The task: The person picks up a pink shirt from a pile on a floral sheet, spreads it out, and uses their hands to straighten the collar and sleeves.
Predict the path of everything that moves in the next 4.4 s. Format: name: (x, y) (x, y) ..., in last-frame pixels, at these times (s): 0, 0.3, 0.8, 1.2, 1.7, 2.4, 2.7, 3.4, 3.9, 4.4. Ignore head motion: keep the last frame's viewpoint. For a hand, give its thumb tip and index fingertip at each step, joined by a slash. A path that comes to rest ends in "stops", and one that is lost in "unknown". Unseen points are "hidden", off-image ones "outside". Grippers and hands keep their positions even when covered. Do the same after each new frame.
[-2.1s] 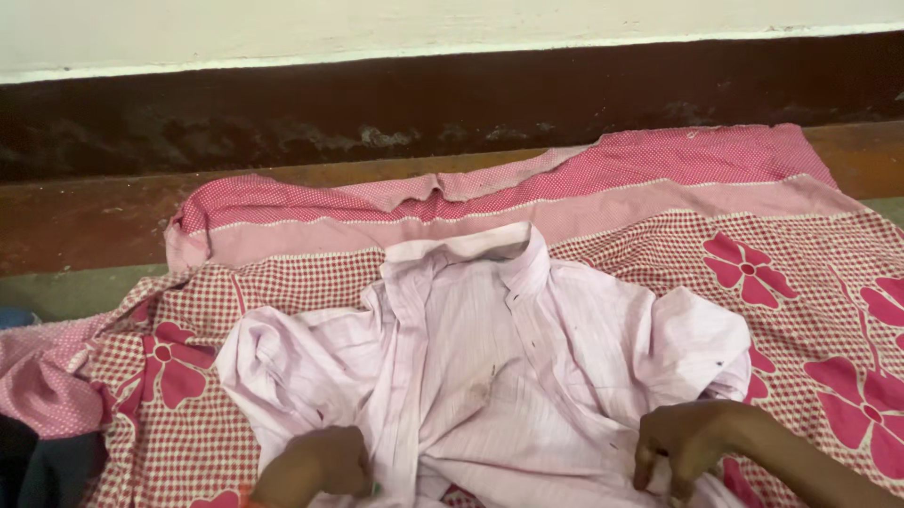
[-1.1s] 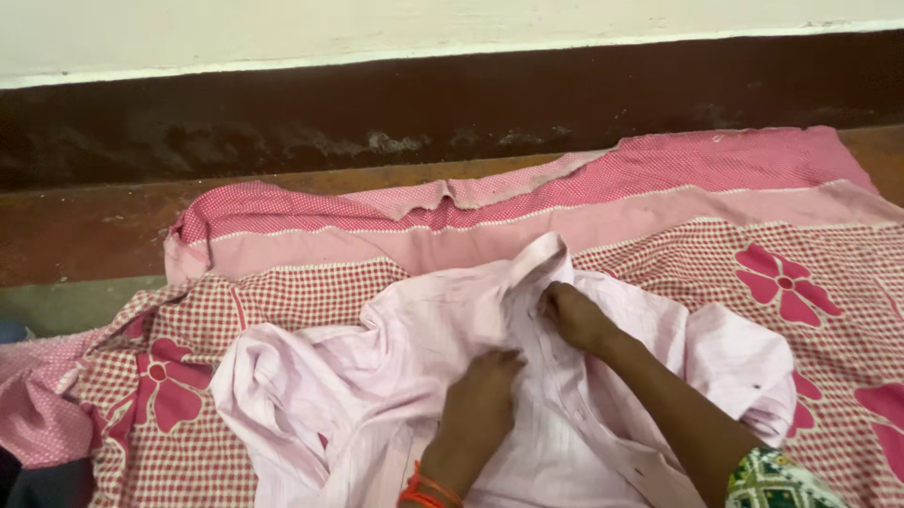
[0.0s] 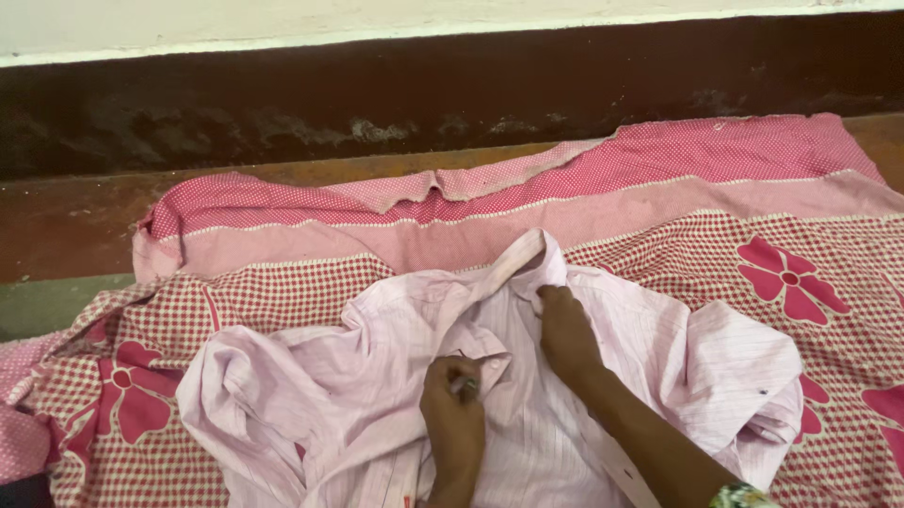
light pink striped shirt: (508, 409) (504, 410) (512, 410) (514, 405) (508, 406) (502, 498) outside outside outside outside
left hand: (474, 391)/(479, 375) (465, 343)/(466, 326) (490, 375)/(499, 365) (488, 311)/(470, 322) (485, 301)/(467, 313) (492, 403)/(493, 377) (493, 428)/(484, 405) (533, 455)/(529, 431) (522, 452)/(521, 429) (532, 469)/(535, 451)
right hand: (549, 315)/(544, 291) (568, 293)/(561, 283) (518, 321)/(526, 296) (515, 305)/(532, 295) (535, 285)/(541, 295) (591, 375)/(573, 372) (585, 413)/(568, 408) (558, 459)/(553, 435) (576, 453)/(550, 441) (572, 468)/(560, 449)

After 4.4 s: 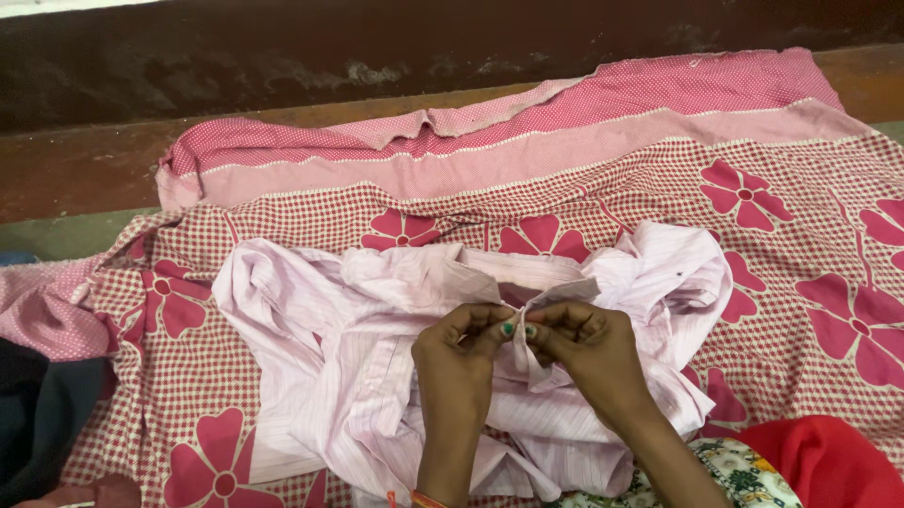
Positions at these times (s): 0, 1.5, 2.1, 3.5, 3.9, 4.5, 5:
light pink striped shirt: (506, 388) (508, 384) (519, 384) (497, 373) (524, 359) (507, 346) (519, 346)
left hand: (503, 324)/(505, 313) (502, 316)/(484, 289) (500, 294)/(482, 282) (497, 302)/(470, 273) (515, 289)/(497, 259) (467, 304)/(475, 256) (512, 265)/(485, 234)
right hand: (534, 330)/(527, 320) (524, 335)/(519, 321) (525, 325)/(519, 311) (557, 271)/(546, 284) (567, 207)/(554, 214) (578, 180)/(564, 187) (556, 176)/(554, 183)

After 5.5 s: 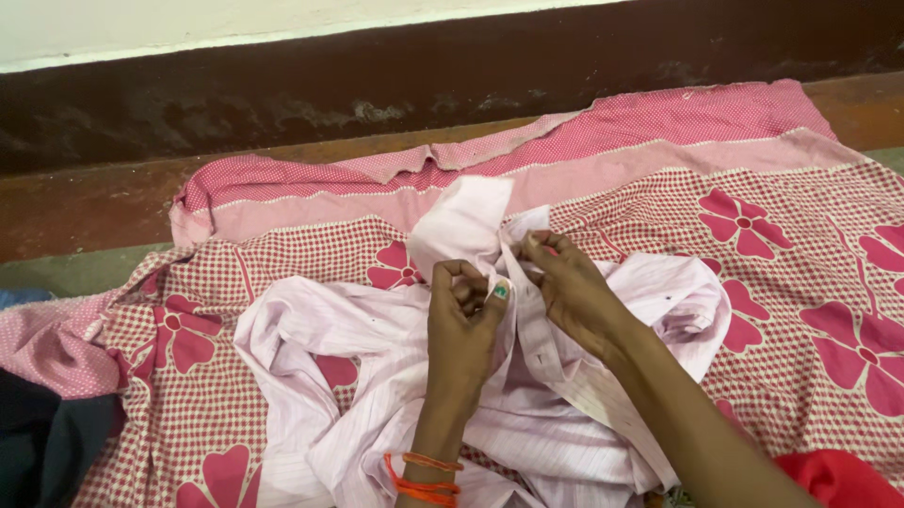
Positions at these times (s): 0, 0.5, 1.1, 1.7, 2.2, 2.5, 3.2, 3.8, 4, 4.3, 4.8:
light pink striped shirt: (501, 388) (503, 390) (502, 386) (512, 390) (521, 400) (510, 395) stops
left hand: (505, 287)/(483, 278) (502, 302)/(507, 282) (484, 316)/(482, 288) (488, 340)/(494, 321) (512, 346)/(505, 320) (504, 332)/(503, 330) (501, 321)/(502, 316) (511, 309)/(513, 309) (522, 313)/(515, 317) (510, 315)/(503, 314) (510, 309)/(464, 281)
right hand: (531, 245)/(524, 242) (504, 335)/(521, 258) (578, 294)/(576, 267) (537, 328)/(535, 319) (525, 330)/(527, 325) (524, 338)/(522, 326) (530, 332)/(523, 319) (532, 316)/(526, 315) (527, 321)/(525, 322) (530, 325)/(528, 314) (528, 312)/(521, 300)

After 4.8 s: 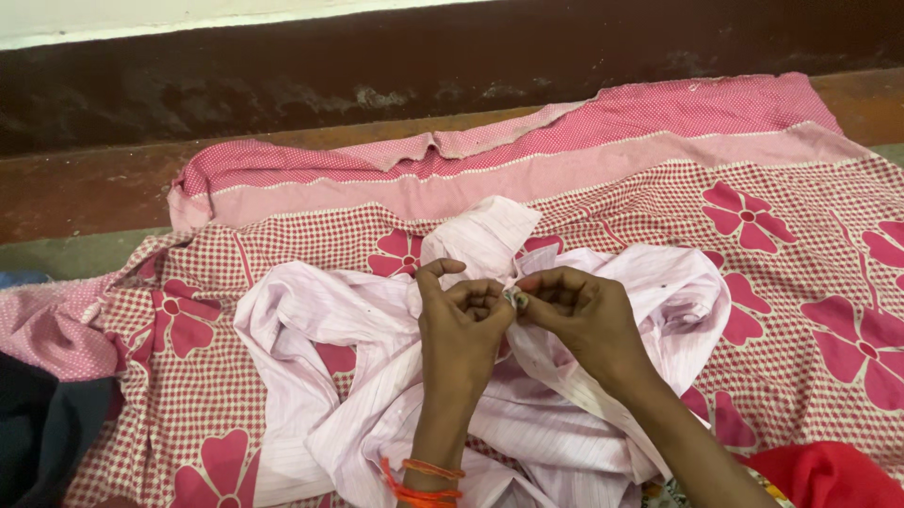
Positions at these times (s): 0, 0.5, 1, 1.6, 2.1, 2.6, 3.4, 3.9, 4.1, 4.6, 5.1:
light pink striped shirt: (506, 384) (496, 386) (489, 377) (488, 383) (491, 381) (496, 384) (496, 381) (492, 380) stops
left hand: (510, 297)/(463, 268) (504, 308)/(479, 282) (448, 285)/(428, 271) (424, 308)/(433, 270) (480, 240)/(452, 255) (438, 250)/(418, 265) (444, 211)/(457, 232) (450, 254)/(469, 279) (455, 262)/(474, 284) (443, 259)/(444, 252) (427, 303)/(417, 271)
right hand: (528, 300)/(521, 288) (534, 303)/(524, 310) (552, 288)/(542, 295) (522, 260)/(515, 263) (521, 201)/(519, 212) (554, 226)/(559, 220) (577, 257)/(567, 257) (589, 238)/(580, 245) (583, 243)/(567, 247) (550, 315)/(548, 317) (586, 280)/(562, 263)

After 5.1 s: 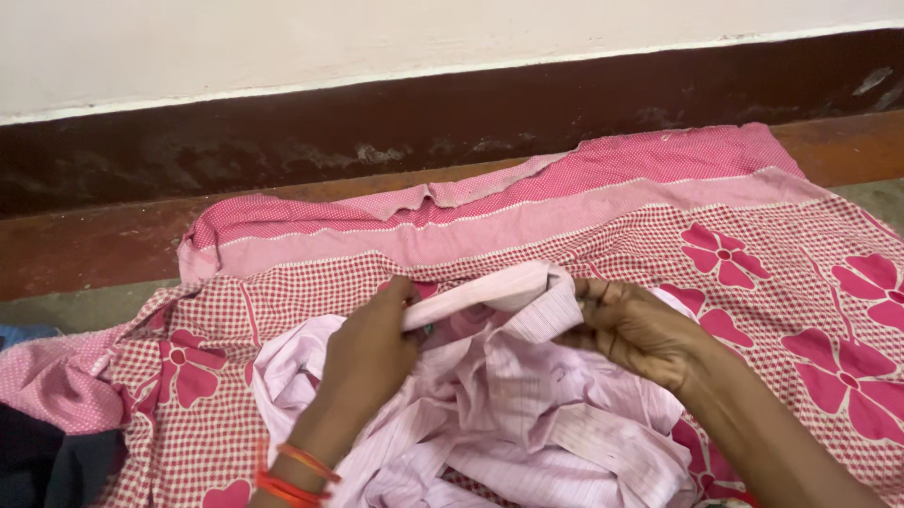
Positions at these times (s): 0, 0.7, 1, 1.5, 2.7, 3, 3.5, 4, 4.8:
light pink striped shirt: (487, 402) (494, 402) (492, 402) (491, 402) (487, 402) (480, 394) (482, 390) (484, 383) (485, 362)
left hand: (427, 331)/(418, 300) (462, 269)/(456, 251) (430, 260)/(427, 247) (452, 257)/(458, 232) (416, 273)/(439, 265) (407, 268)/(442, 256) (491, 243)/(501, 212) (446, 348)/(440, 312) (442, 204)/(436, 176)
right hand: (578, 309)/(555, 292) (544, 322)/(560, 327) (576, 296)/(575, 296) (526, 293)/(544, 234) (562, 308)/(567, 299) (550, 395)/(520, 372) (540, 240)/(520, 216) (559, 292)/(530, 220) (557, 331)/(528, 280)

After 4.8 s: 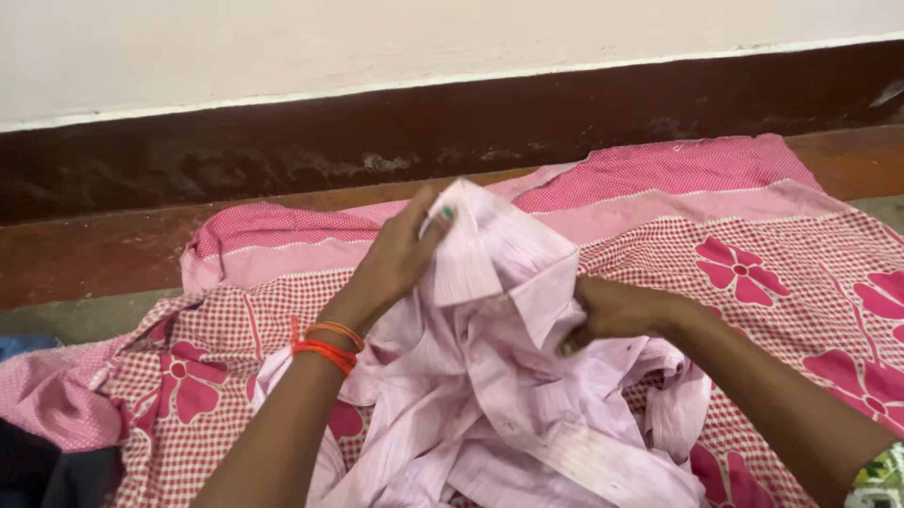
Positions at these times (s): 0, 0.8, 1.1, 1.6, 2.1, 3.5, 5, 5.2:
light pink striped shirt: (494, 381) (493, 384) (493, 390) (492, 390) (494, 428) (497, 452) (493, 434) (488, 439)
left hand: (451, 216)/(445, 188) (365, 290)/(366, 274) (331, 286)/(330, 274) (271, 299)/(266, 307) (384, 362)/(386, 324) (465, 370)/(460, 331) (420, 328)/(431, 308) (448, 334)/(451, 318)
right hand: (569, 348)/(538, 294) (648, 253)/(638, 246) (669, 265)/(657, 250) (687, 237)/(685, 236) (579, 317)/(574, 297) (483, 410)/(472, 342) (540, 351)/(562, 351) (506, 375)/(522, 319)

